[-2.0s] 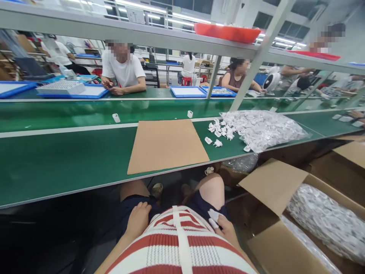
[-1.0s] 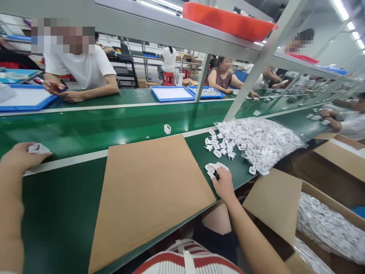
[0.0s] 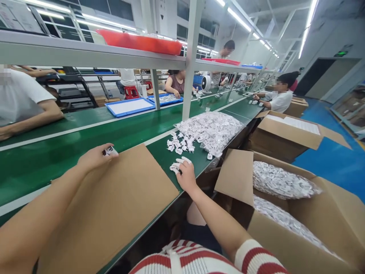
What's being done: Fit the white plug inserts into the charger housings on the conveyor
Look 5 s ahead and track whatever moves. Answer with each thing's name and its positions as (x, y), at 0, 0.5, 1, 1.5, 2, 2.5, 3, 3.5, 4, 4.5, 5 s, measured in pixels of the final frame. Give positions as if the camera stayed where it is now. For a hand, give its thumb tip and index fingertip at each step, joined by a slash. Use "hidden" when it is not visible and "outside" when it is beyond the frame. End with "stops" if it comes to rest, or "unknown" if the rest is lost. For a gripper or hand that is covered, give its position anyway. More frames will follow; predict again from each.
white charger housing: (107, 152) (87, 207) (75, 216) stops
white charger housing: (113, 152) (97, 200) (127, 202) (126, 203) (127, 204) (126, 206) (126, 206) (129, 204) (124, 198) (85, 183) (51, 169)
white plug insert: (175, 167) (174, 173) (164, 179) (161, 183) (147, 189) (146, 196) (127, 203) (129, 200) (123, 194) (82, 179) (44, 165)
white plug insert: (183, 168) (183, 168) (183, 168) (183, 168) (183, 168) (183, 168) (183, 168) (183, 168) (183, 168) (177, 164) (176, 165)
left hand: (116, 155)/(112, 148) (99, 203)/(93, 190) (131, 201)/(123, 200) (127, 204)/(127, 199) (131, 205)/(131, 199) (132, 205)/(132, 199) (135, 205)/(132, 200) (133, 205)/(133, 199) (124, 200)/(124, 197) unknown
right hand: (178, 170)/(173, 166) (173, 174)/(172, 168) (165, 185)/(165, 175) (159, 184)/(161, 175) (150, 189)/(152, 181) (148, 194)/(149, 187) (142, 197)/(130, 200) (143, 197)/(134, 200) (148, 188)/(139, 178) (177, 173)/(171, 165) (179, 172)/(174, 164)

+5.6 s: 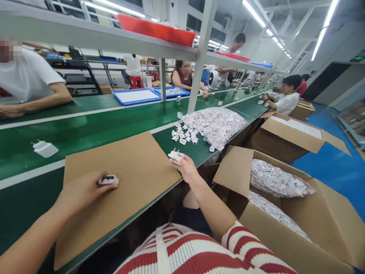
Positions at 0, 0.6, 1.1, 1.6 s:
white charger housing: (108, 181) (122, 184) (117, 188) (116, 188)
white plug insert: (174, 155) (136, 175) (146, 174) (125, 182)
left hand: (117, 181)/(109, 180) (137, 183)/(134, 180) (136, 186)/(135, 180) (135, 185)/(135, 177)
right hand: (175, 155)/(175, 153) (138, 176)/(143, 169) (145, 174)/(149, 168) (139, 178)/(130, 178)

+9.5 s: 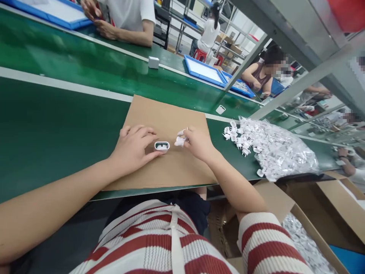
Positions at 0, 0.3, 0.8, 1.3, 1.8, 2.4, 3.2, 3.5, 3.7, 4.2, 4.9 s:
white charger housing: (162, 146) (163, 147) (162, 148) (162, 148) (156, 143) (159, 147) (151, 144) (169, 151) (194, 149) (202, 155) (190, 150)
white plug insert: (180, 141) (177, 145) (163, 144) (163, 145) (157, 140) (159, 144) (148, 133) (167, 138) (198, 132) (204, 139) (190, 148)
left hand: (163, 150)/(159, 142) (163, 149)/(160, 146) (165, 150)/(161, 144) (163, 150)/(163, 145) (160, 148)/(159, 144) (160, 150)/(163, 147) (156, 145)/(162, 141) unknown
right hand: (184, 141)/(180, 138) (185, 144)/(177, 141) (178, 145)/(165, 144) (172, 143)/(164, 145) (160, 146)/(160, 142) (162, 147)/(162, 145) (170, 156)/(163, 142) (189, 160)/(190, 139) (215, 160)/(228, 134) (218, 166)/(224, 142) (197, 152)/(199, 141)

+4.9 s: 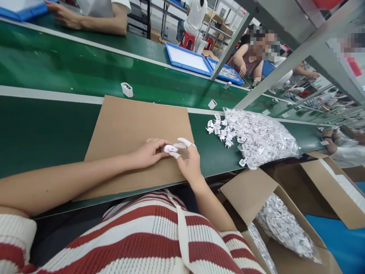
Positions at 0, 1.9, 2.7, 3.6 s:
white charger housing: (171, 150) (121, 82) stops
white plug insert: (170, 148) (119, 76) stops
white charger housing: (127, 90) (82, 77) (161, 139) (166, 138)
white plug insert: hidden (196, 134) (167, 137) (164, 136)
left hand: (171, 154)/(172, 146) (100, 76)/(78, 76) (168, 145)/(165, 140) (165, 144)/(161, 140)
right hand: (174, 153)/(175, 142) (198, 131)/(197, 130) (171, 138)/(166, 133) (164, 139)/(163, 130)

